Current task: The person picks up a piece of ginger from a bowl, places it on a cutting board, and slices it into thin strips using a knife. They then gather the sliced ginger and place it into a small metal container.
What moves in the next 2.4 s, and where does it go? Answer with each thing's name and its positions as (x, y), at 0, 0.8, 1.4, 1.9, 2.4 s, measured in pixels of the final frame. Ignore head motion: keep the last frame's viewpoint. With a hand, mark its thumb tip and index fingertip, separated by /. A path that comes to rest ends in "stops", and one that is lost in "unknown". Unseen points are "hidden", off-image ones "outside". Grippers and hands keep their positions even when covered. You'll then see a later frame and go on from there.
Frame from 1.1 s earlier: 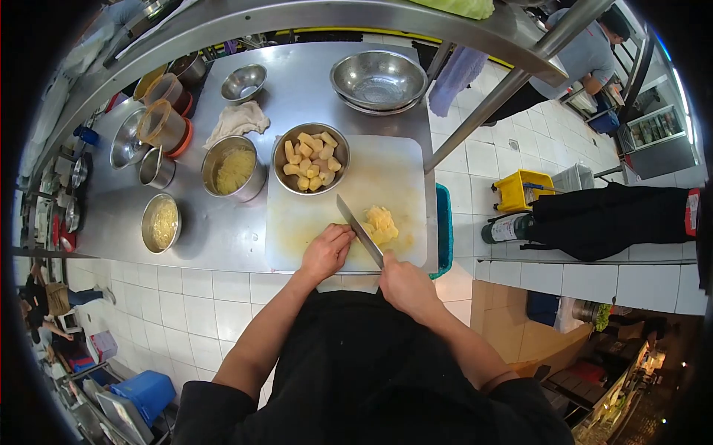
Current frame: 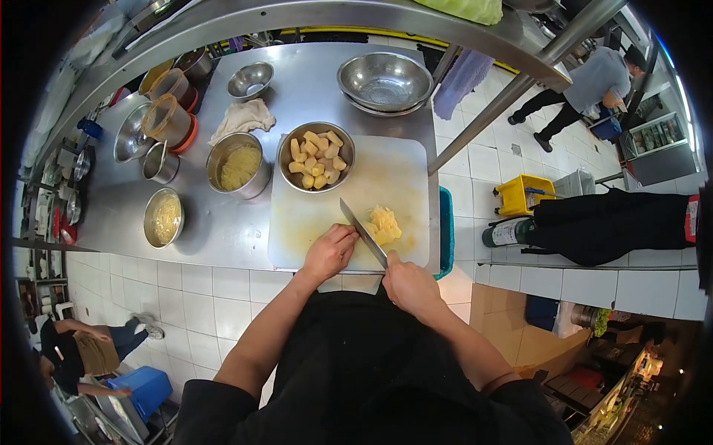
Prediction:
large kitchen cleaver: (367, 238) (365, 232) (387, 227) (406, 221) (406, 227)
left hand: (352, 243)/(357, 235) (353, 242)/(357, 235) (363, 240)/(362, 232) (368, 233)/(370, 225) (379, 222)/(385, 216)
right hand: (391, 274)/(395, 267) (386, 265)/(393, 257) (405, 264)/(412, 263) (418, 251)/(425, 252) (414, 255)/(410, 254)

